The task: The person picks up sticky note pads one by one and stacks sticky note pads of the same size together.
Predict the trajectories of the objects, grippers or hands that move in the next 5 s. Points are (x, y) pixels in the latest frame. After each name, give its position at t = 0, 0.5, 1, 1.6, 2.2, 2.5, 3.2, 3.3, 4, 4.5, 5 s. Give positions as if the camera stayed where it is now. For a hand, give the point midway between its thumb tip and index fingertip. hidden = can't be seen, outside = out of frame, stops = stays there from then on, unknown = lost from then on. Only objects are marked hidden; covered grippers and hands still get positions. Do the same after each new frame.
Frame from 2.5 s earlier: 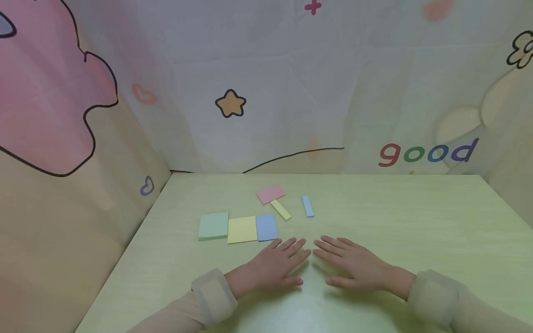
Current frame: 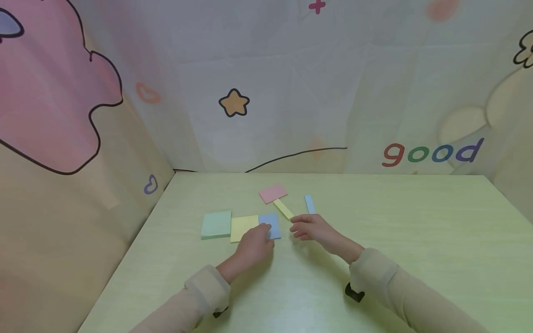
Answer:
blue rectangular sticky note pad: (269, 226) (269, 226) (269, 227) (271, 227) (275, 233) (277, 236) (280, 243) (282, 244) (287, 248) (296, 253) (303, 254)
left hand: (273, 229) (271, 226) (265, 221) (265, 222) (267, 225) (269, 227) (272, 239) (274, 238) (278, 238) (286, 242) (293, 244)
right hand: (293, 220) (289, 217) (284, 215) (285, 217) (287, 223) (288, 227) (291, 234) (292, 234) (296, 237) (304, 240) (310, 241)

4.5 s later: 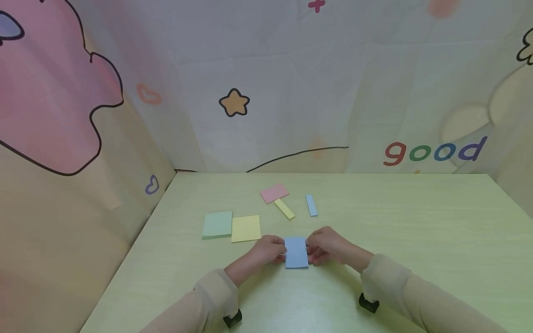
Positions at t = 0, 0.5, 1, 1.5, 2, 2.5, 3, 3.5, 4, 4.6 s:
blue rectangular sticky note pad: (297, 253) (304, 254) (311, 255) (317, 256) (322, 255) (327, 254) (330, 253) stops
left hand: (287, 242) (294, 244) (300, 244) (306, 244) (310, 245) (316, 243) stops
right hand: (305, 240) (311, 241) (318, 241) (324, 242) (328, 242) (333, 241) stops

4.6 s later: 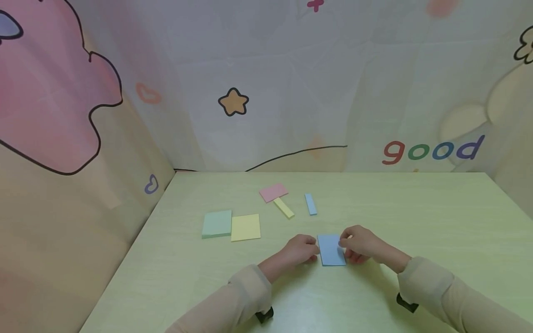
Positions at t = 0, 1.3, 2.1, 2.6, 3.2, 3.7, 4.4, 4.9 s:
left hand: (318, 244) (303, 240) (275, 232) (265, 229) (254, 228) stops
right hand: (336, 240) (332, 237) (313, 231) (298, 229) (282, 219) (272, 220) (265, 224) (265, 222)

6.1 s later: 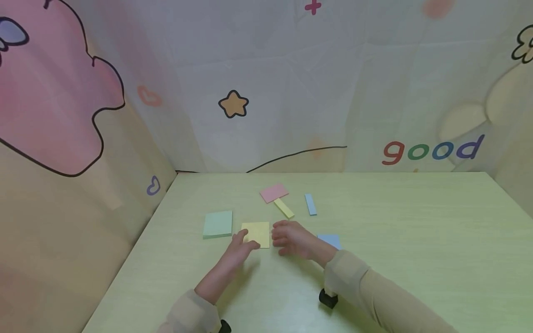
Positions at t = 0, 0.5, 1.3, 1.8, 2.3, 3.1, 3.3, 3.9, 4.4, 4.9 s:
yellow square sticky note pad: (255, 235) (256, 235) (261, 238) (265, 244) (267, 247) (274, 252) (274, 251) (274, 252) (277, 252) (281, 251)
left hand: (255, 232) (251, 223) (251, 226) (253, 230) (256, 234) (261, 239) (260, 242) (261, 241) (264, 241) (269, 240)
right hand: (273, 225) (273, 220) (277, 225) (281, 230) (282, 233) (286, 238) (286, 231) (284, 233) (288, 232) (292, 233)

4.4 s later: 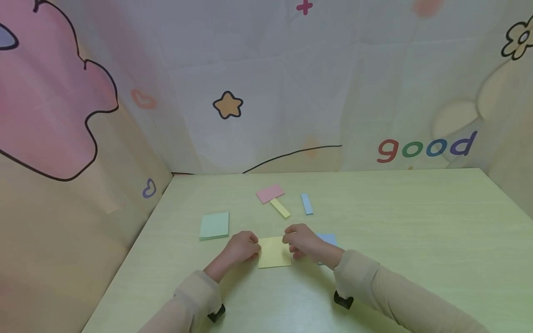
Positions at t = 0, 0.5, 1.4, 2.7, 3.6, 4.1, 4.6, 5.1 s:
left hand: (261, 241) (265, 240) (271, 241) (271, 234) (265, 235) (259, 235) (252, 230) (243, 221)
right hand: (284, 232) (288, 233) (292, 233) (296, 222) (285, 224) (271, 229) (262, 228) (257, 222)

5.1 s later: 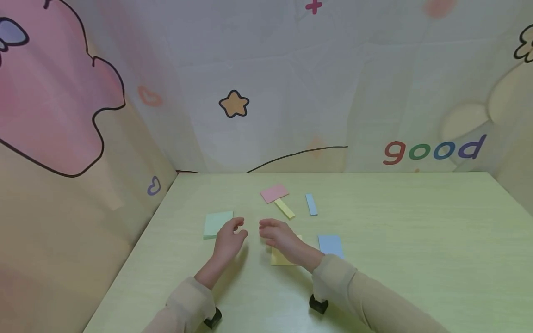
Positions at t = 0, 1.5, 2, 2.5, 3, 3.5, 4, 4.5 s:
left hand: (247, 220) (222, 220) (220, 219) unknown
right hand: (262, 222) (256, 220) (256, 222) (251, 220) (245, 218) (243, 217) (238, 218) (236, 222)

